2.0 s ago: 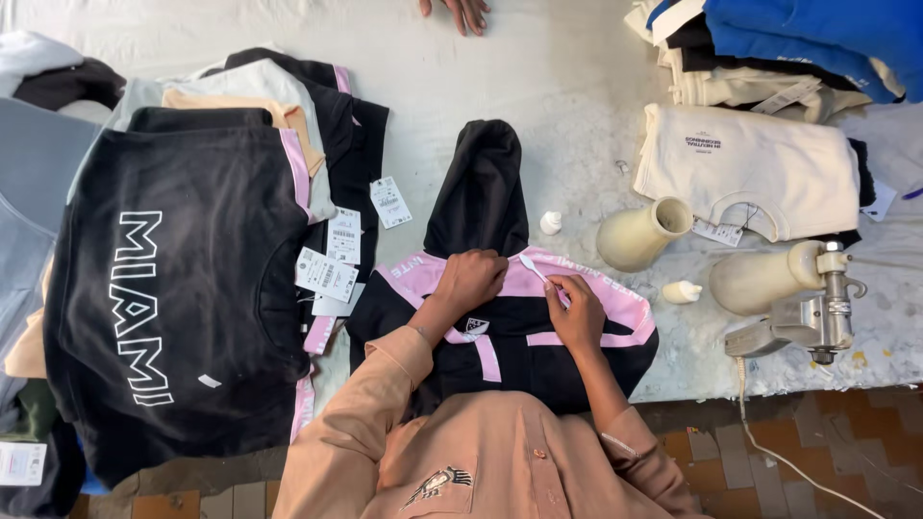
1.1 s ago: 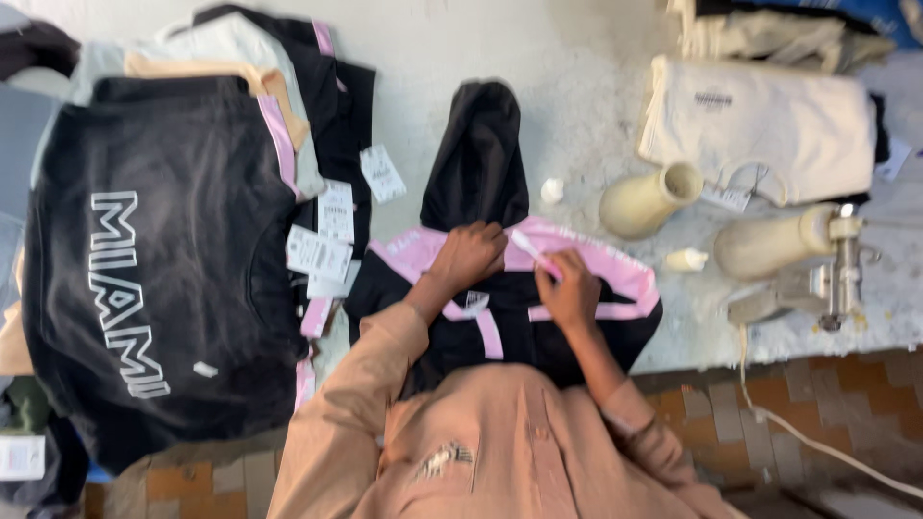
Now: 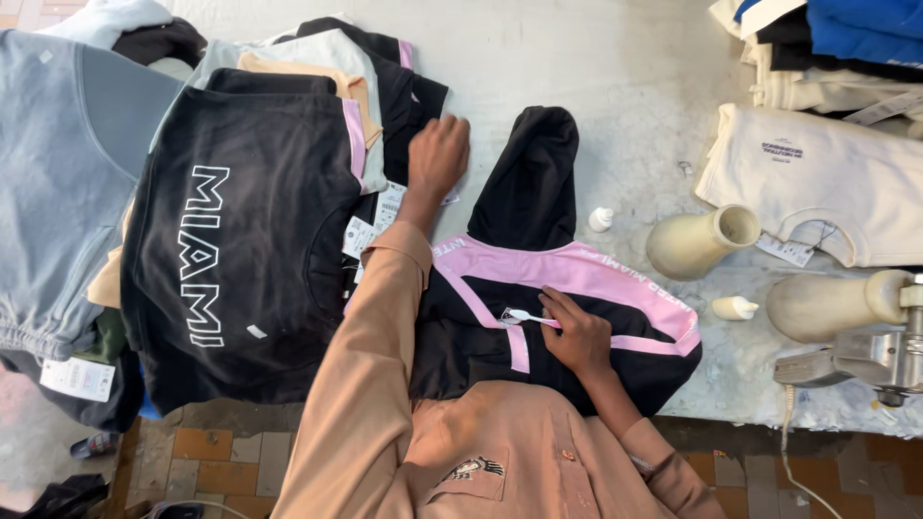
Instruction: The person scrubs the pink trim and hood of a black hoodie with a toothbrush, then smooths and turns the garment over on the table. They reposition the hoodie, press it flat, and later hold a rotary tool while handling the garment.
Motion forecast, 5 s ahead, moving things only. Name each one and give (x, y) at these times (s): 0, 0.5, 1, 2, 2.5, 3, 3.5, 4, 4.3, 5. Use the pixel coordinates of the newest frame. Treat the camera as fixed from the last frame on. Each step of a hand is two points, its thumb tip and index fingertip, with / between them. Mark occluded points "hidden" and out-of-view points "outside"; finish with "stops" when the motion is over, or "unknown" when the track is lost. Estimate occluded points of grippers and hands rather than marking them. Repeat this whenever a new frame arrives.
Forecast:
pink and white toothbrush: (542, 320) (554, 313) (605, 338) (603, 317) (639, 292) (655, 285) (690, 295) (688, 295) (674, 284) (665, 284)
left hand: (467, 138)/(465, 133) (475, 190)/(482, 177) (535, 287)/(530, 285) (573, 315)/(568, 267) (596, 323)/(585, 282) (120, 225)/(63, 236) (643, 335)/(634, 295) (635, 366)/(622, 306) (624, 357)/(615, 306) (610, 350)/(604, 317)
right hand: (546, 313)/(541, 297) (558, 308)/(553, 291) (593, 327)/(609, 304) (611, 318)/(615, 314) (642, 296)/(646, 291) (653, 286)/(657, 280) (669, 293)/(669, 285) (670, 289)/(670, 283) (659, 290)/(663, 284) (657, 292)/(661, 286)

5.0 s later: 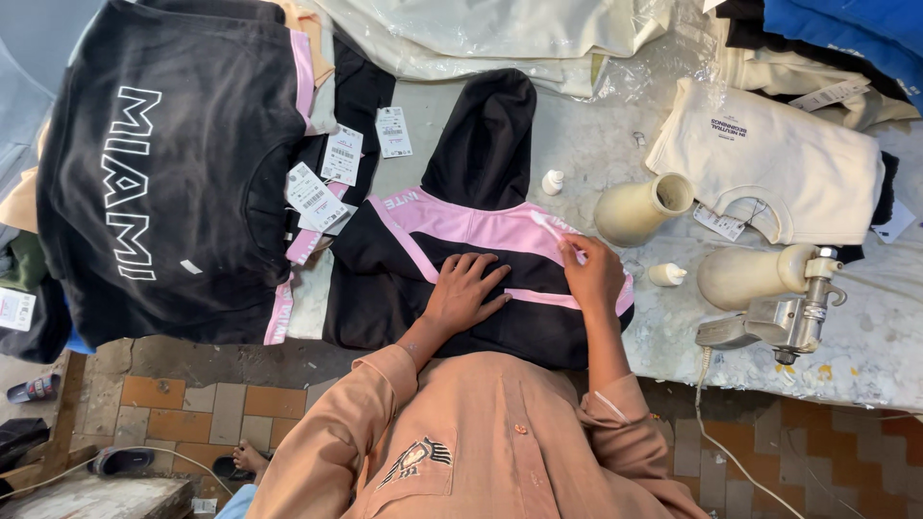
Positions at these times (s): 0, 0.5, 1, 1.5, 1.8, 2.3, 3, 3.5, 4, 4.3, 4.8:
black hoodie with pink trim: (479, 248) (479, 248) (479, 248) (479, 248) (479, 248) (479, 248) (483, 257) (464, 241) (386, 109) (383, 119) (375, 126)
pink and white toothbrush: (562, 239) (555, 238) (570, 237) (573, 244) (592, 288) (663, 347) (656, 311) stops
left hand: (508, 297)/(506, 266) (505, 300)/(503, 270) (506, 298)/(504, 269) (510, 304)/(506, 275) (555, 276)/(528, 238) (603, 349)/(603, 319) (372, 232)/(362, 214) (260, 151)/(252, 143) outside (416, 233)/(417, 214) (335, 247)/(285, 232)
right hand: (557, 247)/(562, 242) (551, 244)/(556, 238) (567, 247)/(569, 241) (573, 252)/(578, 248) (596, 295)/(604, 288) (660, 368)/(685, 347) (612, 294)/(630, 277) (629, 285)/(647, 262) (621, 14)/outside (533, 170)/(545, 133) (587, 126)/(590, 111)

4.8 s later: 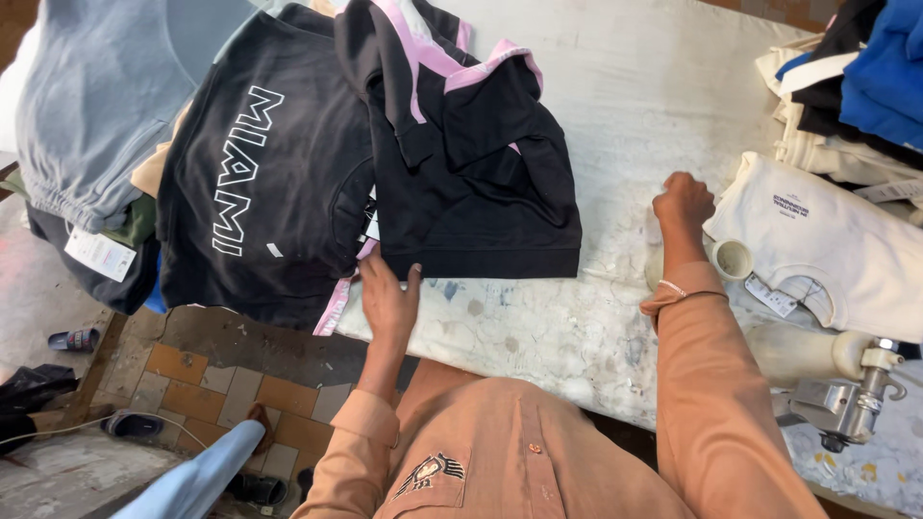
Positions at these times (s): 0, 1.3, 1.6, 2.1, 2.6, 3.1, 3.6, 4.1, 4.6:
black hoodie with pink trim: (461, 159) (521, 250) (543, 221) (519, 227) (510, 251) (551, 262) (542, 267) (526, 279) (530, 276)
left hand: (415, 265)/(374, 244) (543, 132)/(511, 92) (553, 53)/(546, 22) (491, 279)/(496, 240) (438, 257)/(430, 234) (591, 87)/(586, 28) (529, 215)/(534, 188) (549, 258)/(547, 214) (528, 277)/(533, 242)
right hand: (666, 191)/(670, 177) (550, 194)/(576, 182) (600, 173)/(616, 168) (562, 271)/(571, 261) (527, 322)/(560, 307) (653, 338)/(637, 322) (666, 397)/(685, 372) (765, 435)/(789, 374) (883, 407)/(855, 405)

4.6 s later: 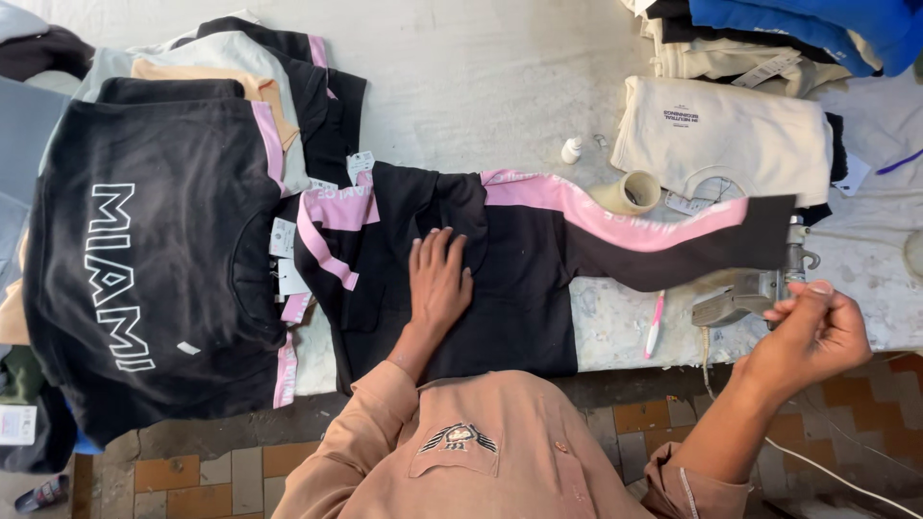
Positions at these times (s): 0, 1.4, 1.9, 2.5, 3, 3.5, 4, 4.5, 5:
black hoodie with pink trim: (469, 271) (453, 250) (443, 250) (444, 272) (449, 284) (443, 306) (445, 282) (456, 270) (453, 234)
left hand: (469, 271)/(461, 237) (578, 324)/(580, 326) (484, 286)/(499, 288) (380, 298)/(368, 253) (346, 329)/(377, 298) (202, 202)/(183, 193) (519, 315)/(519, 273) (374, 401)/(359, 386) (317, 299)/(348, 289)
right hand: (812, 285)/(789, 291) (732, 259)/(711, 242) (495, 247)/(498, 208) (541, 279)/(531, 254) (546, 286)/(538, 262) (547, 287)/(540, 264) (549, 301)/(560, 276) (550, 385)/(557, 369) (607, 276)/(566, 268)

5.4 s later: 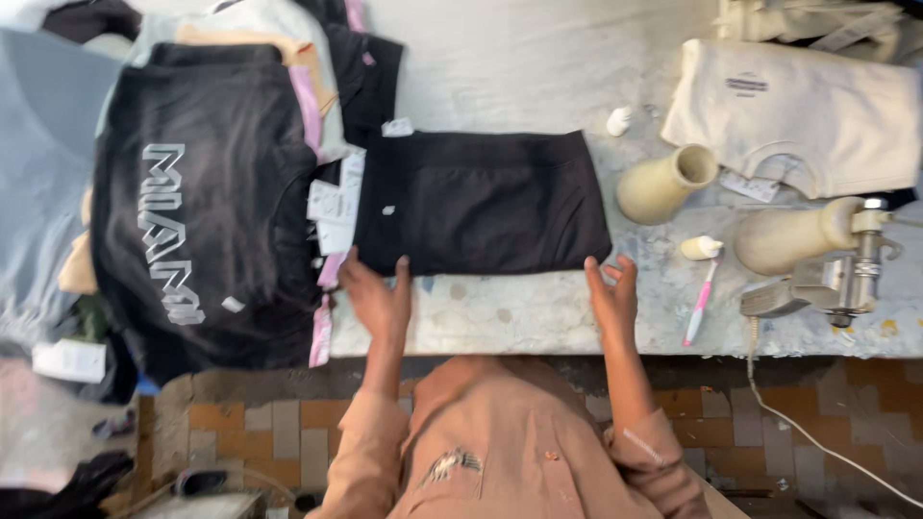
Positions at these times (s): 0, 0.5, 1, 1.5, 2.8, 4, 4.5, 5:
black hoodie with pink trim: (483, 202) (503, 250) (505, 249) (504, 254) (502, 252) (875, 27) (846, 109) (846, 109)
left hand: (398, 256)/(353, 248) (389, 309)/(361, 299) (395, 269)/(391, 266) (382, 383)/(370, 346) (373, 370)/(365, 374) (747, 24)/outside (719, 266)/(719, 243) (709, 342)/(676, 320)
right hand: (588, 261)/(616, 254) (610, 305)/(632, 298) (600, 293)/(619, 275) (615, 308)/(621, 297) (616, 288)/(632, 275) outside outside (855, 396)/(852, 385)

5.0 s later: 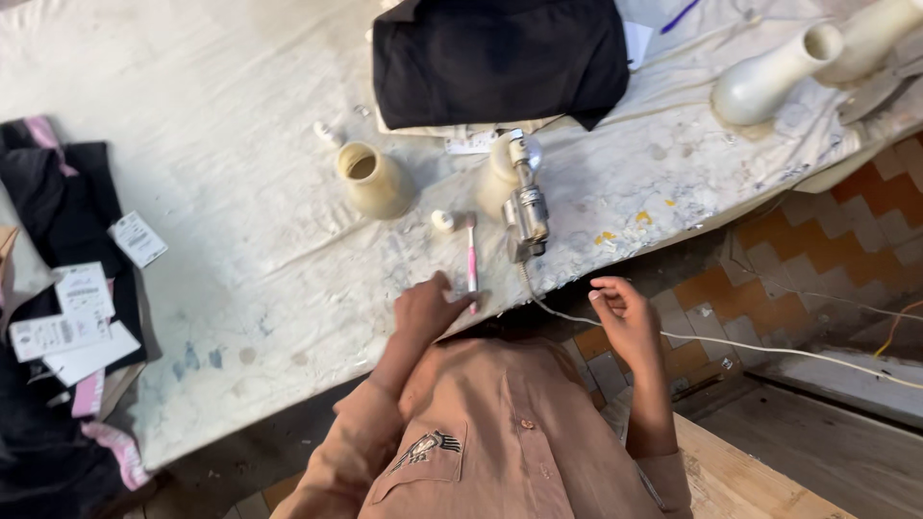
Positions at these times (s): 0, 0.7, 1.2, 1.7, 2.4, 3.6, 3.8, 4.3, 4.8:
pink and white toothbrush: (472, 264) (428, 264) (661, 145) (723, 9) (764, 26) (775, 27) stops
metal spray gun with white tank: (880, 55) (880, 55) (880, 55) (910, 20) (840, 168) (849, 177) stops
left hand: (470, 297)/(443, 288) (415, 307)/(408, 298) (623, 188)/(626, 180) (696, 23)/(699, 31) (728, 34)/(731, 47) (741, 37)/(743, 48) stops
right hand: (593, 293)/(594, 283) (569, 327)/(574, 313) (826, 180)/(833, 166) (872, 43)/(902, 28) (814, 204)/(843, 194) (826, 214)/(838, 211) (829, 209)/(842, 209) stops

